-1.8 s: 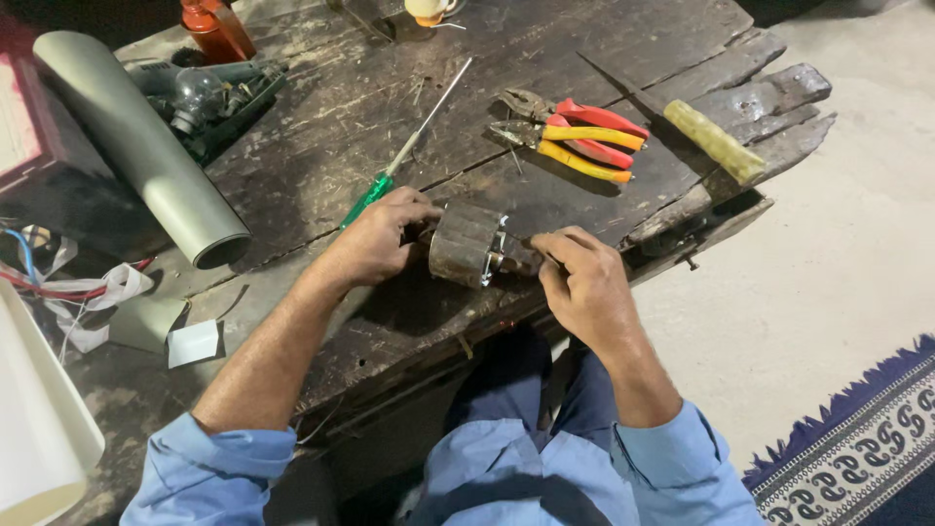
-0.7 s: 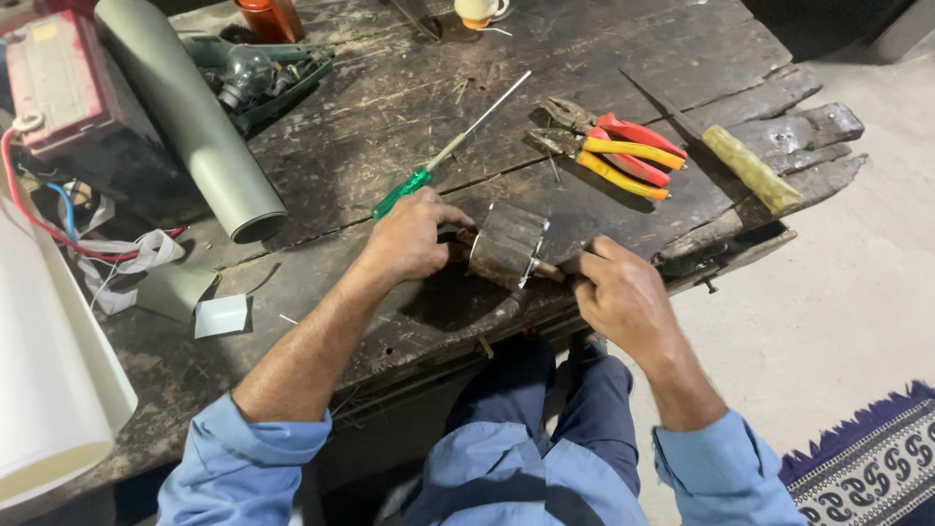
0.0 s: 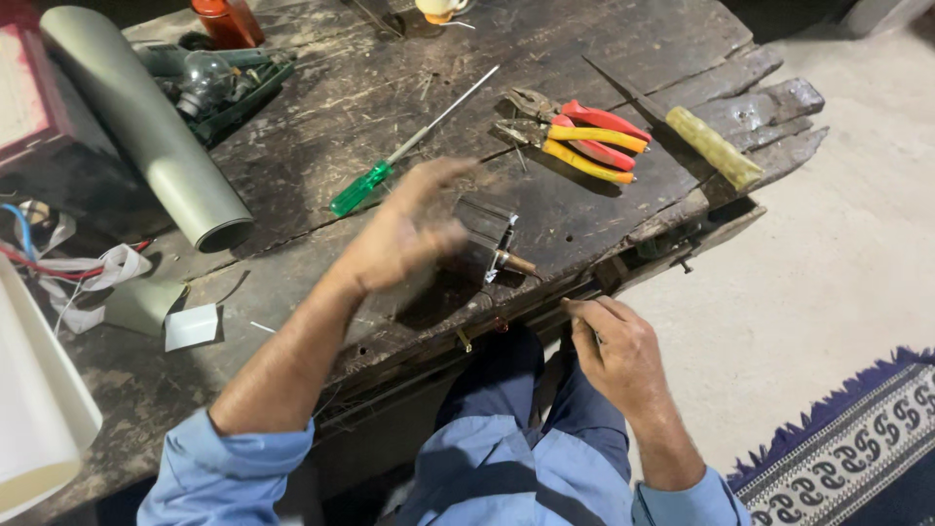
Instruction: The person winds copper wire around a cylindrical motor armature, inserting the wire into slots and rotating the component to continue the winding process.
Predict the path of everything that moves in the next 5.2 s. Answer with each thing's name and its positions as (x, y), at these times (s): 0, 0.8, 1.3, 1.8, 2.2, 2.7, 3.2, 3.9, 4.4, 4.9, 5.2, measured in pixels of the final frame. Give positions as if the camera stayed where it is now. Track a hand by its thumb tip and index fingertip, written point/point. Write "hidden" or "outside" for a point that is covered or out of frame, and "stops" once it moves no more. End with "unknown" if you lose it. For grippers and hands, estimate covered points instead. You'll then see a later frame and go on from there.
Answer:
cylindrical metal motor armature with shaft: (482, 243) (489, 247) (490, 257) (477, 295) (487, 306) (487, 270) (487, 277) (482, 267) stops
thin copper wire: (562, 298) (622, 382) (573, 322) (554, 307) (560, 314) (555, 326) (614, 478) (589, 437) (500, 343) (494, 353) (499, 345)
left hand: (467, 252)/(482, 183) (496, 280)/(522, 231) (491, 318)/(529, 215) (515, 302)/(525, 252) (519, 313)/(523, 258) (481, 318)/(537, 252) (460, 318)/(562, 247) (563, 441)/(563, 431) (457, 327)/(470, 337) (442, 322)/(460, 344) (447, 302)/(464, 315)
right hand: (577, 317)/(568, 302) (637, 399)/(630, 384) (570, 329)/(585, 287) (571, 304)/(566, 285) (571, 309)/(576, 286) (565, 346)/(561, 323) (630, 507)/(618, 474) (682, 458)/(698, 457) (536, 334)/(535, 319) (527, 354)/(521, 322) (518, 361)/(525, 344)

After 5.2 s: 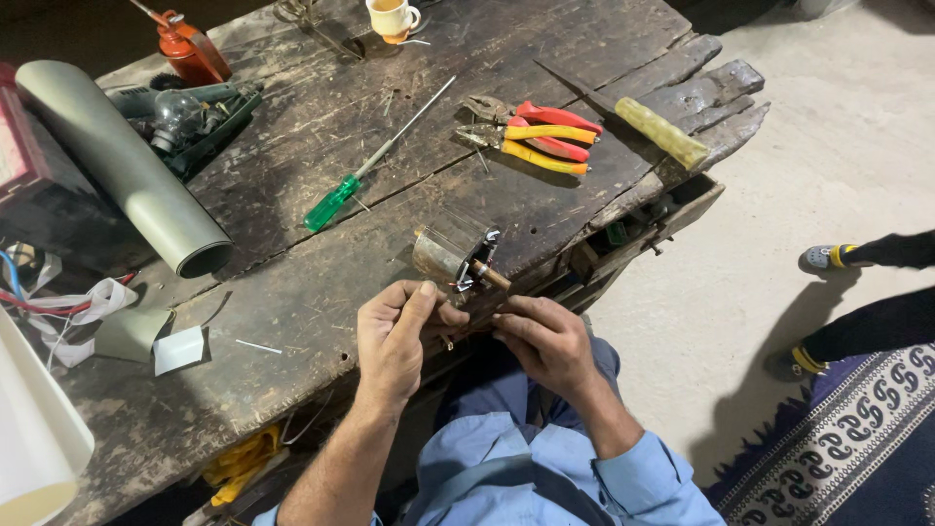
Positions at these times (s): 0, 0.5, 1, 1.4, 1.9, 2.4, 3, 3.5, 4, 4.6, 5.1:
thin copper wire: (476, 320) (502, 314) (488, 305) (491, 301) (489, 263) (488, 261) (403, 232) (400, 242) (496, 254) (545, 300) (510, 308)
left hand: (426, 287)/(442, 297) (391, 236)/(381, 213) (451, 213)/(458, 186) (449, 210)/(470, 194) (412, 215)/(413, 189) (404, 216)/(395, 200) (388, 229)/(387, 219) (380, 245)/(392, 233) (399, 240)/(419, 206) (406, 245)/(419, 221) (400, 242)/(426, 221)
right hand: (495, 334)/(499, 317) (518, 327)/(527, 321) (506, 321)/(519, 313) (489, 318)/(502, 310) (490, 292)/(497, 280) (485, 289)/(484, 271) (503, 275)/(476, 250) (502, 278)/(475, 249) (516, 265)/(511, 247) (570, 316)/(559, 302) (515, 324)/(519, 282)

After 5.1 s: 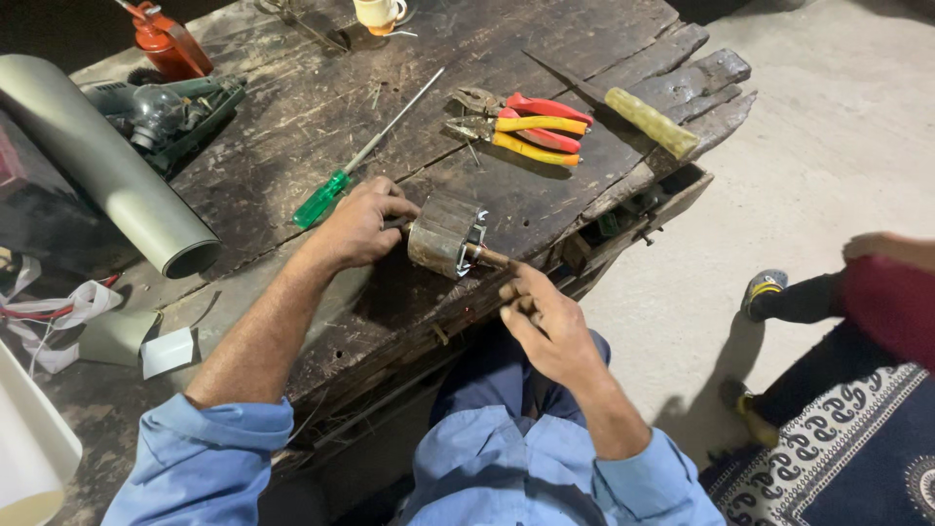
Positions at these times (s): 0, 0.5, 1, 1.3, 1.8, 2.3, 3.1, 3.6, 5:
cylindrical metal motor armature with shaft: (444, 237) (445, 239) (451, 250) (461, 247) (467, 247) (470, 250) (471, 246) (470, 248) (467, 254)
thin copper wire: (504, 297) (539, 295) (537, 309) (541, 318) (539, 340) (600, 387) (502, 272) (499, 278) hidden
left hand: (395, 236)/(419, 215) (411, 244)/(412, 223) (415, 249)/(420, 228) (455, 280)/(460, 218) (481, 285)/(502, 233) (481, 296)/(508, 238) (475, 296)/(505, 238) (471, 298)/(500, 236) (462, 257)/(477, 204)
right hand: (509, 312)/(513, 272) (541, 299)/(544, 299) (541, 310)/(563, 337) (544, 320)/(556, 339) (541, 337)/(559, 366) (593, 381)/(596, 382) (509, 291)/(503, 265) (516, 296)/(502, 269) (471, 323)/(514, 232)

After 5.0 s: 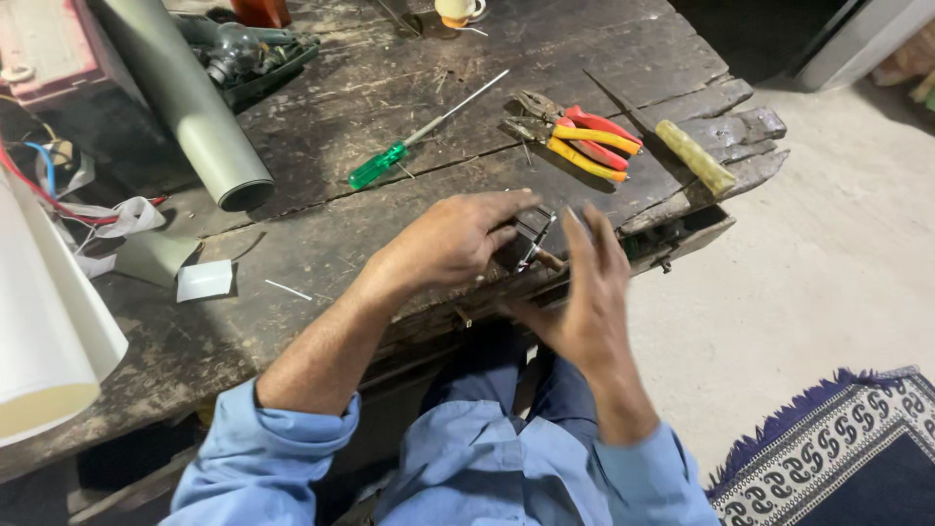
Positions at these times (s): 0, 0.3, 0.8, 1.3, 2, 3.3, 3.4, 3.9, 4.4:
cylindrical metal motor armature with shaft: (519, 237) (524, 229) (552, 221) (556, 232) (572, 307) (544, 306) (542, 305) (515, 280) (462, 255)
thin copper wire: hidden hidden (584, 308) (557, 313) (511, 299) (491, 298) (488, 298) hidden hidden
left hand: (513, 239)/(537, 193) (431, 239)/(419, 183) (438, 288)/(441, 270) (471, 296)/(467, 262) (499, 315)/(504, 307) (458, 297)/(488, 278) (457, 310)/(480, 264) (504, 353)/(446, 218) (472, 311)/(456, 210)
right hand: (507, 302)/(572, 222) (509, 271)/(520, 178) (568, 262)/(545, 180) (557, 289)/(559, 189) (570, 362)/(583, 265) (539, 367)/(567, 268) (537, 367)/(569, 269) (498, 334)/(529, 248) (513, 298)/(513, 223)

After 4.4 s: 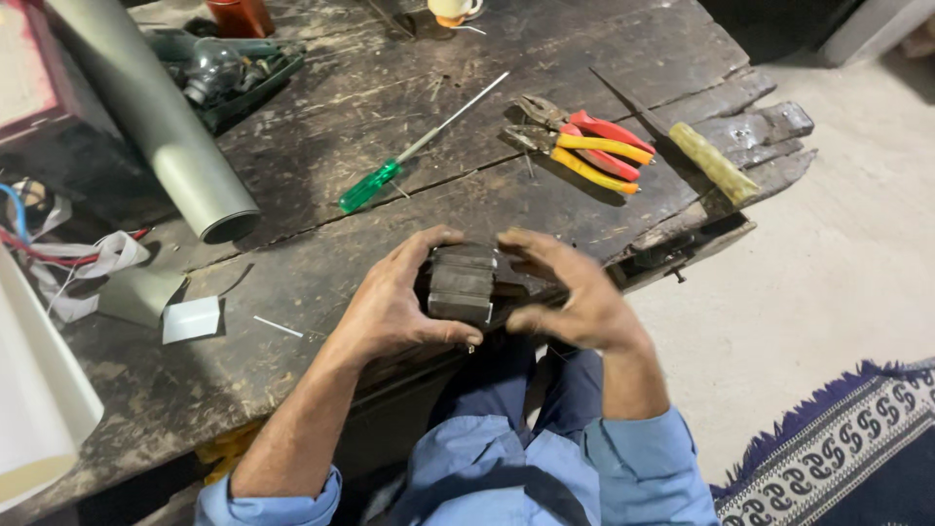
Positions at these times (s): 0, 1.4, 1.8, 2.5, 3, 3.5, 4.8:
cylindrical metal motor armature with shaft: (462, 283) (466, 280) (477, 291) (472, 270) (466, 271) hidden (483, 283)
thin copper wire: hidden (540, 299) (507, 335) (511, 334) (515, 336) (558, 315) (567, 429)
left hand: (474, 343)/(454, 235) (464, 339)/(465, 221) (488, 352)/(509, 247) (500, 310)/(498, 282) (495, 320)/(499, 281) (496, 294)/(489, 265) (488, 305)/(499, 269)
right hand: (516, 327)/(514, 247) (546, 305)/(549, 300) (520, 339)/(517, 315) (522, 347)/(516, 324) (527, 346)/(522, 326) (568, 325)/(560, 314) (580, 452)/(570, 432)

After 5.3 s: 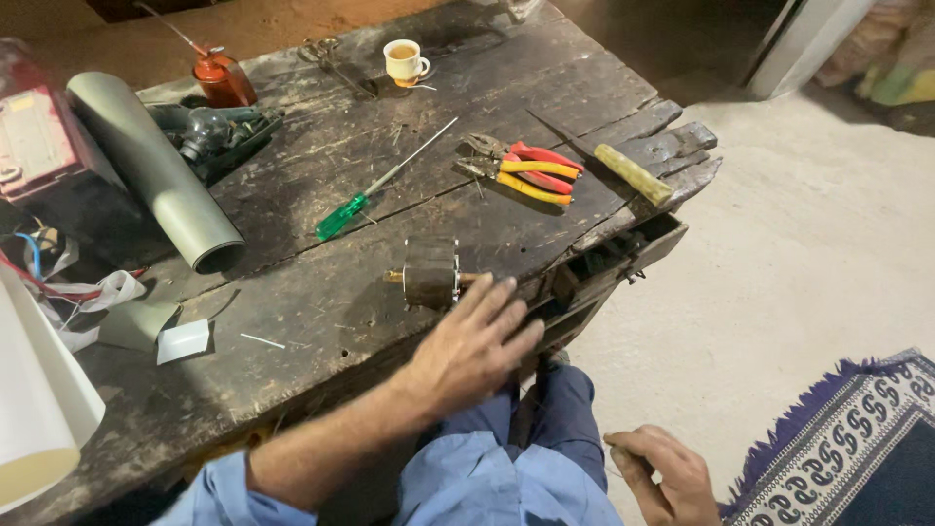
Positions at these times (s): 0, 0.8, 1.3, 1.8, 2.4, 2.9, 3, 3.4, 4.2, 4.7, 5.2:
thin copper wire: (605, 438) (455, 325) (453, 345) (490, 319) (482, 310) (455, 317) (457, 310) (457, 291) (456, 286) (374, 265) (364, 264)
left hand: (508, 354)/(538, 320) (435, 325)/(450, 334) (428, 314)/(426, 305) (444, 295)/(418, 236) (422, 240)/(427, 221) (397, 223)/(407, 227) (387, 231)/(390, 227) (385, 254)/(386, 231) (372, 260)/(378, 246) (346, 268)/(355, 257) (341, 268)/(342, 258)
right hand: (618, 451)/(614, 439) (470, 324)/(464, 316) (475, 353)/(476, 338) (502, 331)/(498, 322) (477, 337)/(489, 335) (469, 332)/(476, 322) (463, 323)/(473, 320) (468, 315)/(479, 292) (473, 296)/(475, 279) (474, 307)/(466, 275) (465, 309)/(435, 282)

